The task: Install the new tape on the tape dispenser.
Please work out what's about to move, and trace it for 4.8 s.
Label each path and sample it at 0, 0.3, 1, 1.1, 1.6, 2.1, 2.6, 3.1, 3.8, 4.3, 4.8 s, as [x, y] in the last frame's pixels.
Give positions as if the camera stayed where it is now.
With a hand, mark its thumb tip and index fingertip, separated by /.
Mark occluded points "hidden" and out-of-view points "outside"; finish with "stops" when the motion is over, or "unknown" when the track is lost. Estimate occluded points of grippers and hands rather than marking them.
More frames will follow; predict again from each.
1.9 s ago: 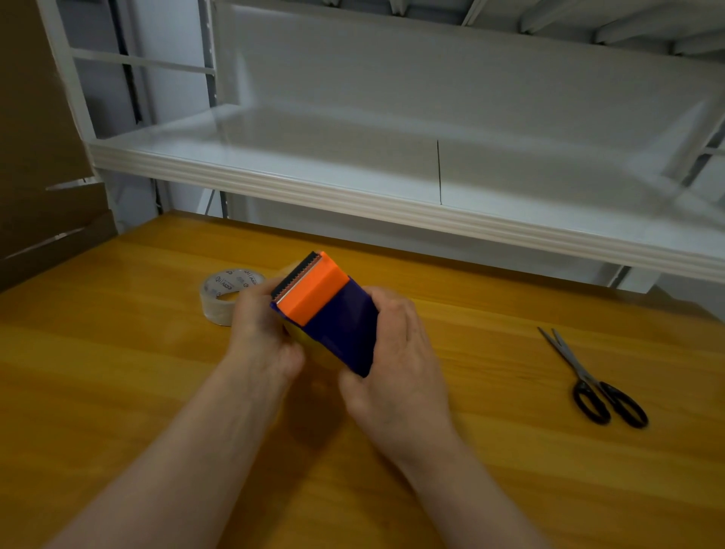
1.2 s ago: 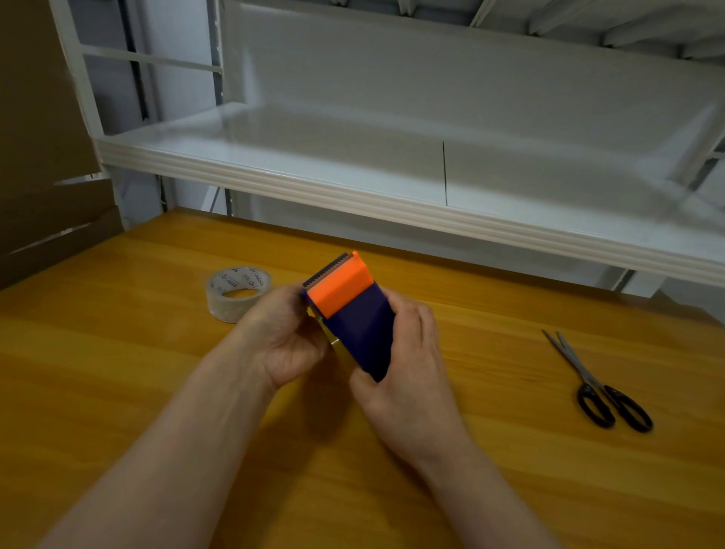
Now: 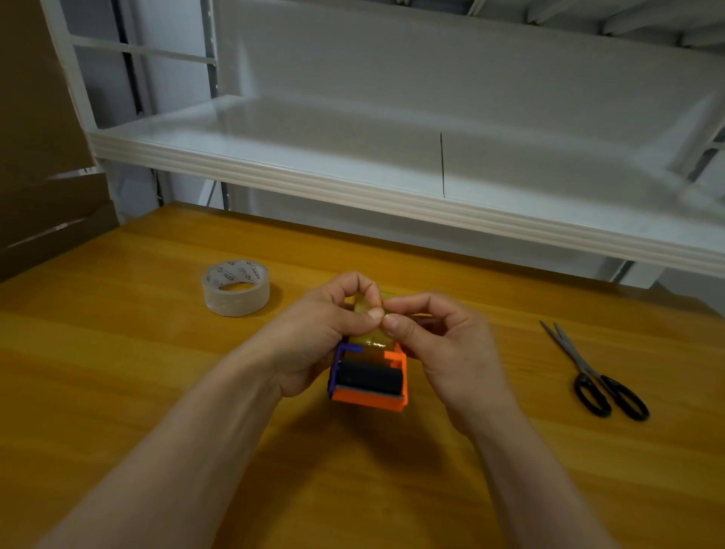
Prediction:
blue and orange tape dispenser: [369, 364] [375, 361] [418, 324] [419, 329] [421, 331] [436, 334] [429, 337] [444, 348] [447, 367] [443, 350] [430, 319]
yellowish clear tape roll: [369, 324] [376, 317] [401, 306] [404, 305] [421, 297] [410, 300] [419, 305] [440, 311] [438, 321] [436, 307] [429, 282]
left hand: [386, 315]/[382, 308] [390, 300]/[401, 290] [414, 376]/[418, 303] [413, 373]/[423, 311] [412, 371]/[432, 310] [429, 369]/[451, 325] [418, 376]/[443, 332] [438, 389]/[457, 353] [454, 411]/[457, 387] [450, 394]/[461, 372] [441, 357]/[448, 334]
right hand: [384, 318]/[383, 308] [393, 312]/[392, 307] [441, 301]/[438, 292] [438, 308]/[436, 298] [447, 293]/[446, 294] [462, 294]/[456, 296] [452, 293]/[460, 296] [475, 291]/[469, 294] [478, 294]/[473, 293] [482, 275]/[480, 281] [461, 276]/[469, 272]

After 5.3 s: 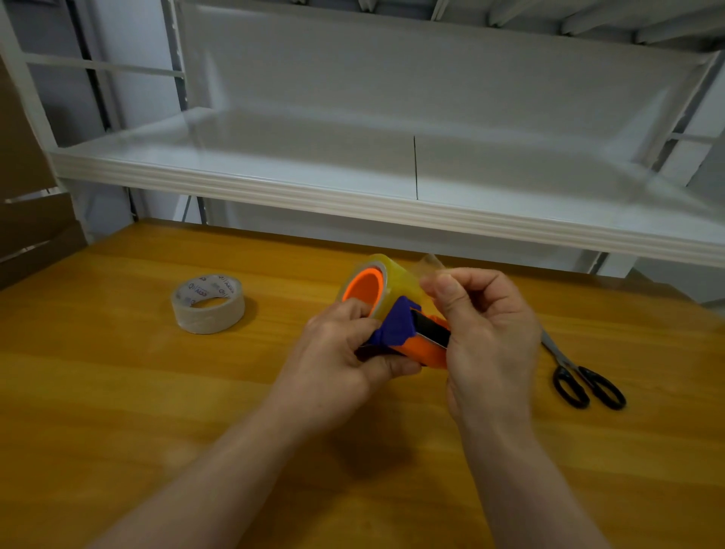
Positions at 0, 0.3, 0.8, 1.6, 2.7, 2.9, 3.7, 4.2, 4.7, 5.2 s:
blue and orange tape dispenser: [399, 327] [401, 331] [399, 321] [407, 327] [398, 316] [394, 317] [395, 317] [392, 310] [387, 307] [368, 300]
yellowish clear tape roll: [379, 289] [381, 280] [387, 284] [395, 281] [406, 274] [408, 273] [405, 270] [388, 265] [374, 260] [353, 247]
left hand: [422, 359]/[412, 345] [411, 358]/[401, 342] [420, 361]/[422, 338] [427, 369]/[428, 342] [407, 350]/[417, 319] [411, 351]/[416, 316] [407, 347]/[415, 315] [405, 343]/[408, 309] [403, 341]/[407, 313] [390, 327]/[395, 293]
right hand: [437, 272]/[438, 277] [449, 268]/[453, 273] [451, 269]/[451, 271] [479, 263]/[480, 266] [463, 261]/[467, 255] [458, 268]/[461, 258] [448, 288]/[448, 282] [441, 294]/[440, 283] [421, 307]/[423, 277] [396, 311]/[399, 286]

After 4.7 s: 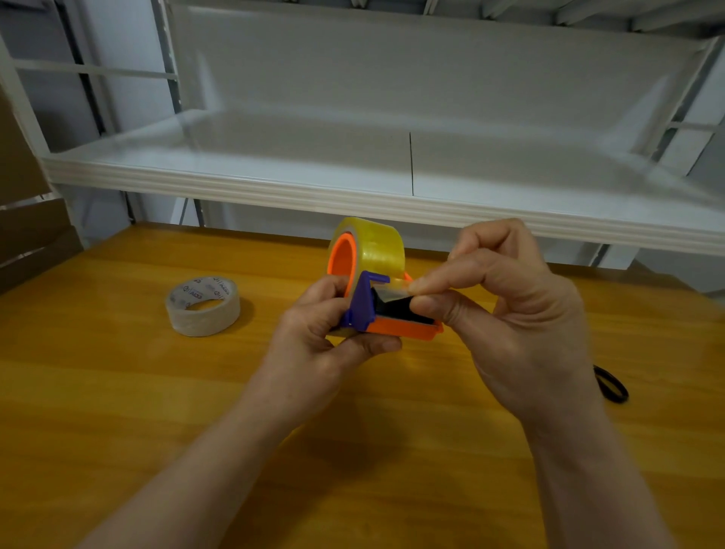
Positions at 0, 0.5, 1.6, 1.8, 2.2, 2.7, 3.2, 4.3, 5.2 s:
blue and orange tape dispenser: [379, 304] [360, 298] [368, 293] [365, 291] [369, 292] [367, 294] [360, 290] [367, 291] [360, 286]
yellowish clear tape roll: [366, 257] [343, 245] [351, 244] [350, 243] [354, 248] [348, 250] [341, 253] [344, 250] [345, 246]
left hand: [397, 340]/[401, 311] [384, 326]/[388, 290] [389, 327]/[388, 293] [386, 325]/[386, 292] [389, 327]/[389, 290] [385, 328]/[384, 295] [389, 322]/[382, 293] [386, 323]/[385, 289] [389, 319]/[338, 263]
right hand: [413, 304]/[414, 273] [386, 309]/[389, 283] [416, 283]/[426, 263] [418, 278]/[425, 258] [426, 273]/[434, 245] [421, 281]/[422, 272] [414, 282]/[411, 286] [429, 274]/[428, 267] [418, 271]/[419, 263]

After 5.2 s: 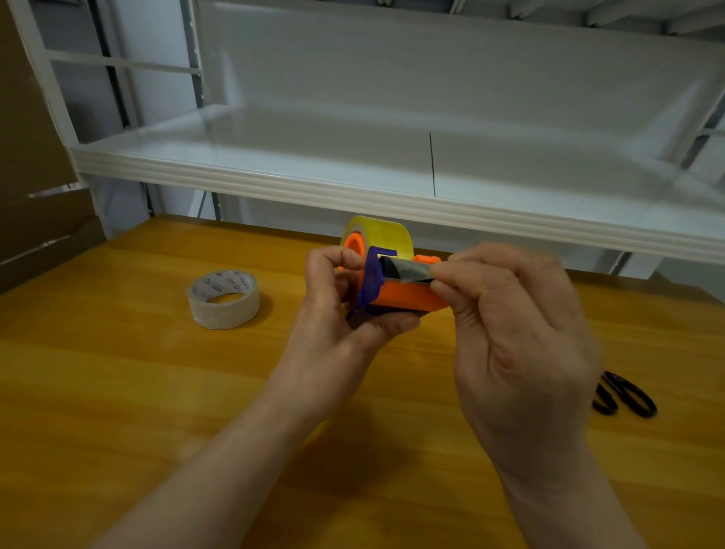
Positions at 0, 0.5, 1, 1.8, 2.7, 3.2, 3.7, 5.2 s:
blue and orange tape dispenser: [390, 285] [385, 287] [378, 289] [429, 293] [398, 313] [396, 313] [388, 311] [374, 307]
yellowish clear tape roll: [376, 245] [370, 252] [377, 279] [389, 324] [391, 365] [386, 352] [385, 349] [404, 332]
left hand: [419, 320]/[367, 262] [411, 315]/[361, 268] [404, 298]/[344, 257] [418, 360]/[397, 268] [382, 277]/[374, 244] [368, 276]/[362, 249] [343, 271]/[341, 255] [317, 286]/[319, 303]
right hand: [455, 272]/[454, 264] [448, 279]/[444, 260] [382, 303]/[408, 229] [385, 316]/[451, 223] [375, 344]/[408, 229] [373, 376]/[401, 255] [364, 398]/[400, 257] [396, 317]/[410, 268]

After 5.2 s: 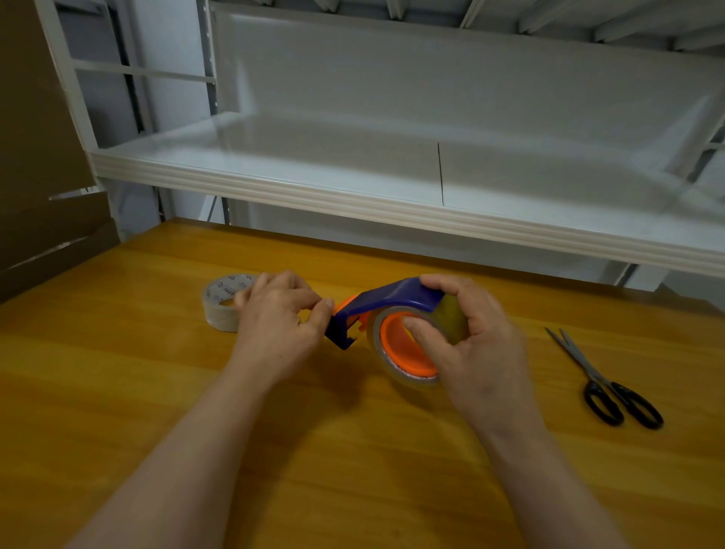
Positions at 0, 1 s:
blue and orange tape dispenser: [385, 314] [377, 335]
yellowish clear tape roll: [416, 338] [401, 359]
left hand: [330, 292]/[331, 308] [319, 279]/[331, 330]
right hand: [408, 324]/[422, 276] [389, 341]/[396, 297]

